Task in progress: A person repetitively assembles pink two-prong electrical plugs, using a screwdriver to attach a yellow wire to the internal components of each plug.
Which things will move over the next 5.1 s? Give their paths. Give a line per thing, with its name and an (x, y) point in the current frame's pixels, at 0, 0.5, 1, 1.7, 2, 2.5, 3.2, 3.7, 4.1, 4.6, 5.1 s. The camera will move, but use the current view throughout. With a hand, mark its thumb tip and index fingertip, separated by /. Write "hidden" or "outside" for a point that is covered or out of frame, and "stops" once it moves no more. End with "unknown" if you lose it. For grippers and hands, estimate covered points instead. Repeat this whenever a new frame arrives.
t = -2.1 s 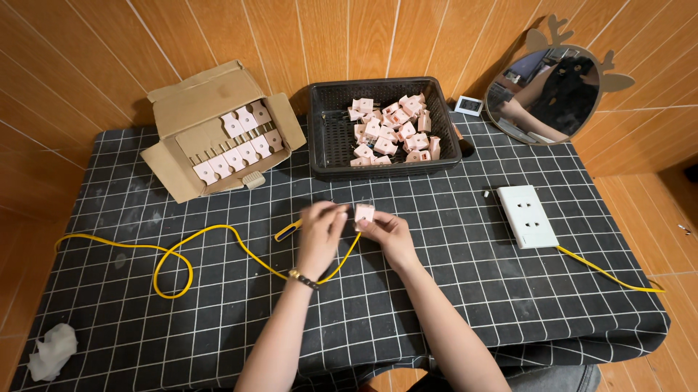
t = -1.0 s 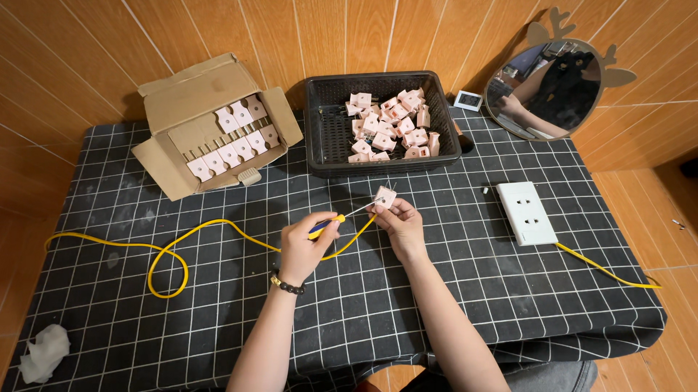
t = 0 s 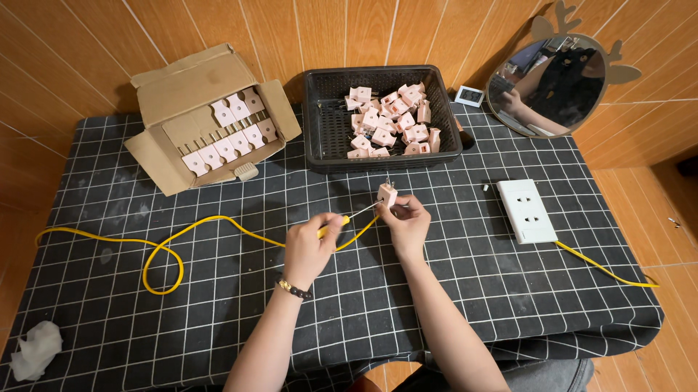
yellow and blue screwdriver: (340, 222) (337, 218) (337, 220) (338, 220) (340, 217) (338, 220) (342, 217) (342, 217) (335, 215) (336, 215) (324, 215)
left hand: (338, 219)/(337, 223) (341, 220)/(343, 210) (326, 208)/(327, 206) (328, 210)/(328, 201) (334, 211)/(332, 196) (326, 207)/(325, 196) (340, 216)/(344, 197) (335, 212)/(338, 193) (320, 203)/(329, 202) (334, 220)/(354, 210) (336, 215)/(343, 207)
right hand: (377, 205)/(389, 202) (377, 207)/(391, 203) (379, 206)/(391, 201) (379, 207)/(391, 202) (381, 206)/(393, 201) (379, 206)/(391, 201) (381, 206)/(392, 201) (381, 206)/(391, 200) (379, 206)/(390, 199) (380, 206)/(391, 199) (386, 202)/(390, 184)

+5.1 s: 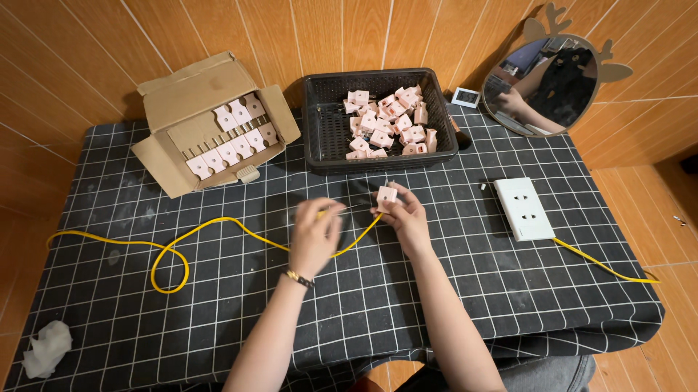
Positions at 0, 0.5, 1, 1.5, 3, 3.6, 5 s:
yellow and blue screwdriver: (323, 215) (300, 224) stops
pink plug on yellow wire: (386, 197) (383, 214) (370, 225) (346, 219) (348, 232) stops
long yellow wire: (219, 219) (218, 223) (210, 230) (205, 231) (209, 226) stops
white power strip: (525, 209) (525, 209) (525, 209) (502, 214) (365, 236) stops
left hand: (336, 215)/(342, 208) (371, 238)/(368, 212) (371, 237)/(369, 225) (347, 228)/(343, 215) (362, 259)/(356, 216) (358, 260)/(350, 218) (358, 257)/(342, 204)
right hand: (384, 202)/(388, 185) (370, 215)/(372, 220) (454, 205)/(491, 187) (484, 232)/(525, 204) (364, 260)/(364, 217) (366, 262)/(366, 210) (365, 261)/(373, 198)

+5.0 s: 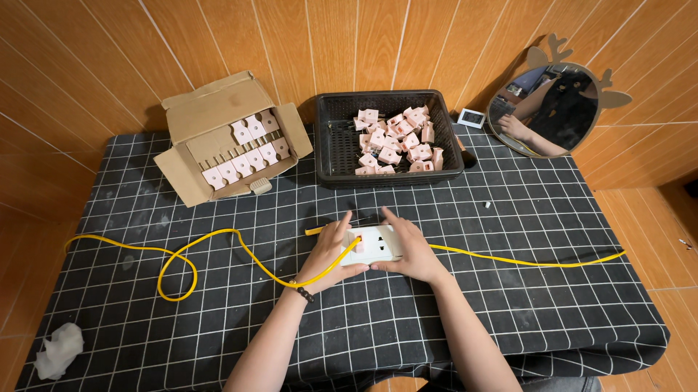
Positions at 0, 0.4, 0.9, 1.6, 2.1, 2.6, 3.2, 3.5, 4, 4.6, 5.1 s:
left hand: (366, 266)/(352, 214) (365, 268)/(359, 226) (366, 267)/(355, 217) (365, 267)/(358, 222) (366, 267)/(360, 226) (366, 266)/(348, 214) (365, 267)/(359, 224) (366, 268)/(360, 226) (365, 267)/(354, 217) (365, 267)/(359, 222) (365, 267)/(360, 224)
right hand: (373, 271)/(382, 209) (374, 270)/(375, 223) (372, 271)/(379, 211) (372, 271)/(377, 215) (373, 270)/(373, 226) (372, 269)/(392, 203) (372, 270)/(374, 224) (373, 269)/(374, 224) (371, 271)/(378, 210) (372, 270)/(376, 214) (374, 270)/(374, 224)

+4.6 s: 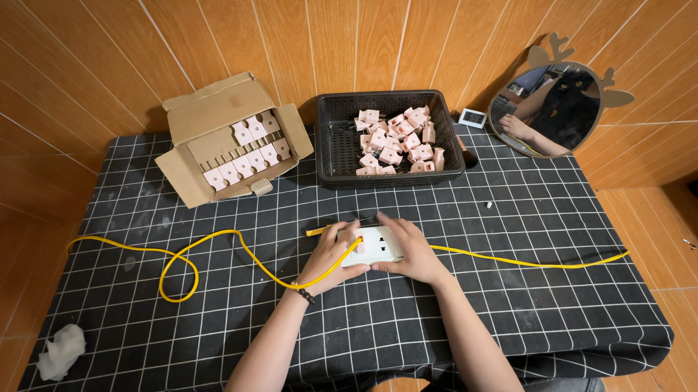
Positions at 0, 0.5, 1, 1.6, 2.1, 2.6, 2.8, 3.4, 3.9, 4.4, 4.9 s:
pink plug on yellow wire: (360, 243) (360, 243) (360, 243) (360, 243) (360, 243) (360, 243) (360, 243) (360, 243) (360, 244) (378, 242) (384, 240)
long yellow wire: (227, 231) (227, 231) (227, 231) (227, 231) (227, 231) (227, 231) (227, 231) (227, 231) (227, 231) (236, 239) (239, 239)
left hand: (366, 268)/(359, 223) (366, 268)/(361, 225) (367, 267)/(353, 215) (368, 265)/(354, 217) (369, 267)/(356, 216) (367, 268)/(354, 215) (369, 266)/(352, 214) (369, 267)/(356, 217) (370, 255)/(364, 219) (385, 244)/(382, 232) (391, 246)/(389, 231)
right hand: (373, 271)/(377, 215) (374, 270)/(374, 225) (373, 270)/(385, 207) (374, 270)/(386, 208) (373, 271)/(377, 214) (373, 271)/(381, 211) (373, 270)/(384, 207) (373, 271)/(382, 211) (375, 271)/(375, 228) (376, 271)/(386, 209) (377, 271)/(391, 208)

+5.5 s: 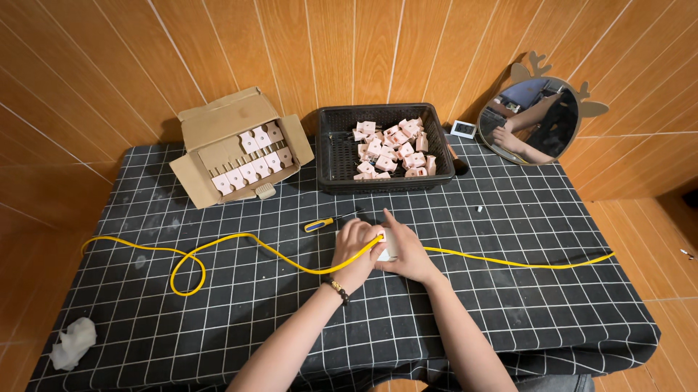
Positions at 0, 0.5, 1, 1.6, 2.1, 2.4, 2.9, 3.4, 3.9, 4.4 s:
left hand: (385, 242)/(381, 231) (360, 262)/(349, 221) (362, 261)/(348, 217) (360, 261)/(350, 219) (361, 260)/(346, 216) (362, 259)/(345, 214) (361, 261)/(352, 225) stops
right hand: (371, 269)/(385, 209) (369, 268)/(379, 211) (368, 268)/(374, 214) (368, 268)/(374, 211) (367, 266)/(376, 213) (368, 266)/(375, 213) (367, 266)/(371, 223) stops

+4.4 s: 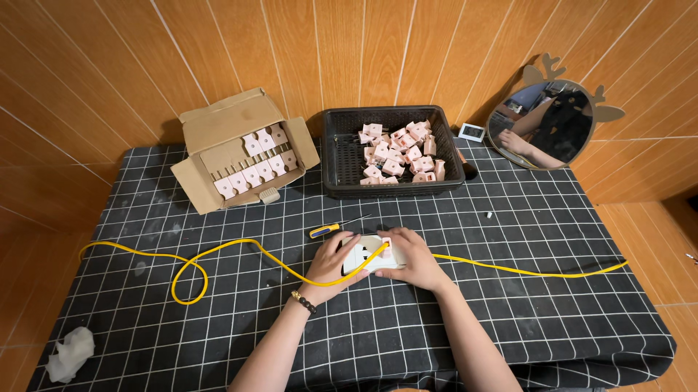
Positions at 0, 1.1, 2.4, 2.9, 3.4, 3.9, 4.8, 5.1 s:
right hand: (376, 277)/(378, 233) (375, 277)/(384, 220) (376, 276)/(377, 234) (374, 276)/(377, 233) (375, 276)/(393, 214) (375, 277)/(377, 234) stops

